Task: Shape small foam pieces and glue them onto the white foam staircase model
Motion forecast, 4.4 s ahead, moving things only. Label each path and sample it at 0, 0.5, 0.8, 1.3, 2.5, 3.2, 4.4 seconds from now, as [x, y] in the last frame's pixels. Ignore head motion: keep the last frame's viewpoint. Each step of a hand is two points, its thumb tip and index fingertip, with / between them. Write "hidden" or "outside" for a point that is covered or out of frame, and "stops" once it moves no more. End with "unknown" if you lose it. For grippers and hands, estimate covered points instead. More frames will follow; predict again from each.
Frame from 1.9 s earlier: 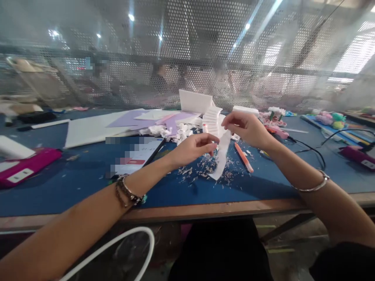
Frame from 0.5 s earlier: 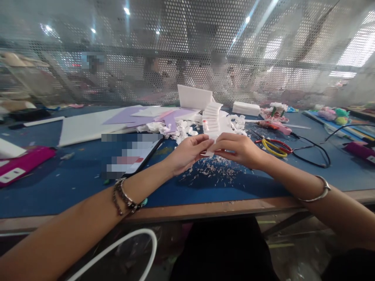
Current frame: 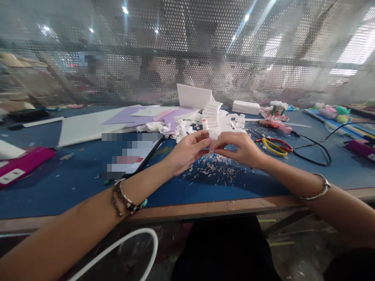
left hand: [215, 141]/[213, 136] [216, 142]/[213, 150] [217, 142]/[211, 151] [215, 142]/[213, 151] [217, 147]/[216, 146] [218, 145]/[214, 146] [214, 139]/[214, 143]
right hand: [216, 152]/[213, 152] [217, 150]/[214, 150] [216, 150]/[216, 149] [217, 150]/[212, 151] [220, 143]/[217, 144] [219, 142]/[216, 143] [216, 145]/[214, 139]

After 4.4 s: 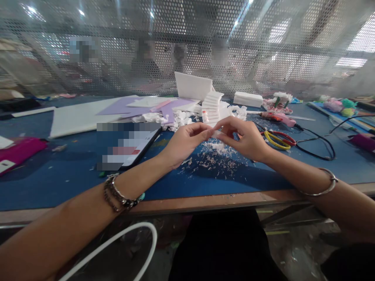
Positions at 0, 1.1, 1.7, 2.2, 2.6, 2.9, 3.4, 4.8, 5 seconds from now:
thin white paper strip: [216, 134] [218, 137] [217, 135] [218, 134] [218, 132] [217, 135] [218, 137] [221, 136] [224, 138]
right hand: [217, 137]/[215, 130] [218, 136]/[220, 133] [218, 132]/[220, 133] [219, 132]/[221, 133] [221, 135]/[217, 129] [222, 137]/[216, 133] [223, 137]/[222, 137] [220, 134]/[222, 133] [220, 133]/[224, 132]

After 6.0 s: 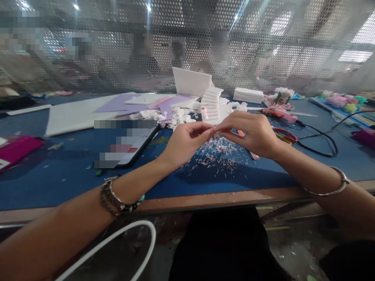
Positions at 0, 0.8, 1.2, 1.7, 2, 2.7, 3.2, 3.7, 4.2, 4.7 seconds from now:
thin white paper strip: [216, 131] [222, 134] [222, 140] [219, 132] [221, 137] [219, 132] stops
right hand: [222, 134]/[215, 132] [220, 131]/[225, 130] [220, 136]/[221, 136] [219, 135]/[223, 130] [219, 136]/[224, 129] [224, 136]/[219, 134] [220, 133]/[221, 132] [220, 134]/[220, 134] [220, 134]/[219, 133] [219, 132]/[222, 131]

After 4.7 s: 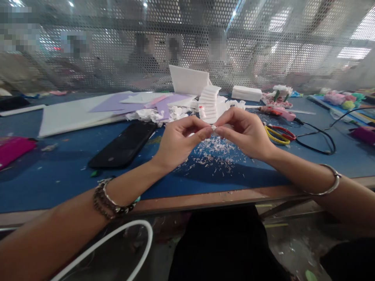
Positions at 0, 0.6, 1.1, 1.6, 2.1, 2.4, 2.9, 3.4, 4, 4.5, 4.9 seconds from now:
left hand: [214, 131]/[210, 133] [214, 135]/[217, 136] [213, 129]/[213, 134] [214, 128]/[212, 132] [214, 130]/[213, 133] [214, 131]/[214, 138] [216, 132]/[215, 134] [215, 133]/[219, 134] [216, 134]/[213, 131] [216, 136]/[216, 132] [219, 132]/[215, 134]
right hand: [215, 130]/[219, 130] [215, 141]/[223, 133] [217, 136]/[216, 124] [216, 133]/[212, 125] [219, 132]/[209, 129] [222, 135]/[216, 135] [218, 132]/[219, 132] [218, 130]/[222, 128] [217, 136]/[219, 134] [216, 134]/[220, 131] [220, 134]/[212, 132]

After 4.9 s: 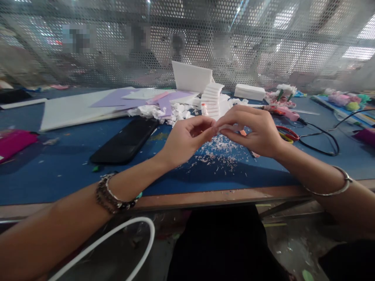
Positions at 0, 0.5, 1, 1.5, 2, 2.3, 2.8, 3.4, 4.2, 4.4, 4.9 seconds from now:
thin white paper strip: [222, 128] [218, 126] [220, 127] [218, 127] [218, 126] [218, 125] [217, 130] [219, 132] [217, 137] [218, 134] [219, 128]
right hand: [224, 132]/[216, 130] [224, 129]/[222, 129] [220, 130]/[224, 129] [220, 127]/[221, 129] [218, 130]/[225, 128] [220, 133]/[225, 126] [226, 133]/[217, 133] [224, 133]/[217, 130] [228, 134]/[218, 136] [227, 136]/[219, 135] [223, 130]/[224, 130]

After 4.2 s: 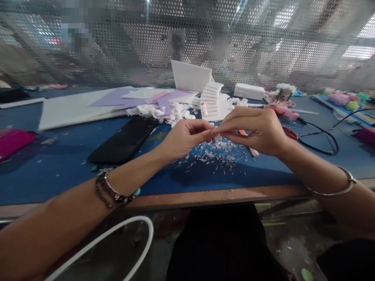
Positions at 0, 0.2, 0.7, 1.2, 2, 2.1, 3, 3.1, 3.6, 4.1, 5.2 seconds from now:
thin white paper strip: [216, 136] [217, 133] [218, 127] [217, 126] [215, 132] [216, 130] [214, 128] [214, 126] [215, 128] [215, 132] [218, 126]
left hand: [220, 132]/[217, 138] [219, 132]/[217, 136] [217, 131]/[217, 132] [216, 131]/[220, 129] [217, 133]/[217, 130] [216, 134]/[219, 131] [218, 132]/[216, 133] [217, 130]/[214, 131] [221, 134]/[212, 135] [220, 135]/[214, 139] [218, 132]/[224, 129]
right hand: [227, 133]/[217, 135] [226, 135]/[218, 135] [221, 129]/[223, 129] [221, 130]/[222, 129] [218, 136]/[220, 135] [219, 134]/[221, 132] [223, 134]/[215, 133] [225, 131]/[216, 130] [220, 133]/[214, 130] [224, 137]/[218, 137] [220, 131]/[224, 128]

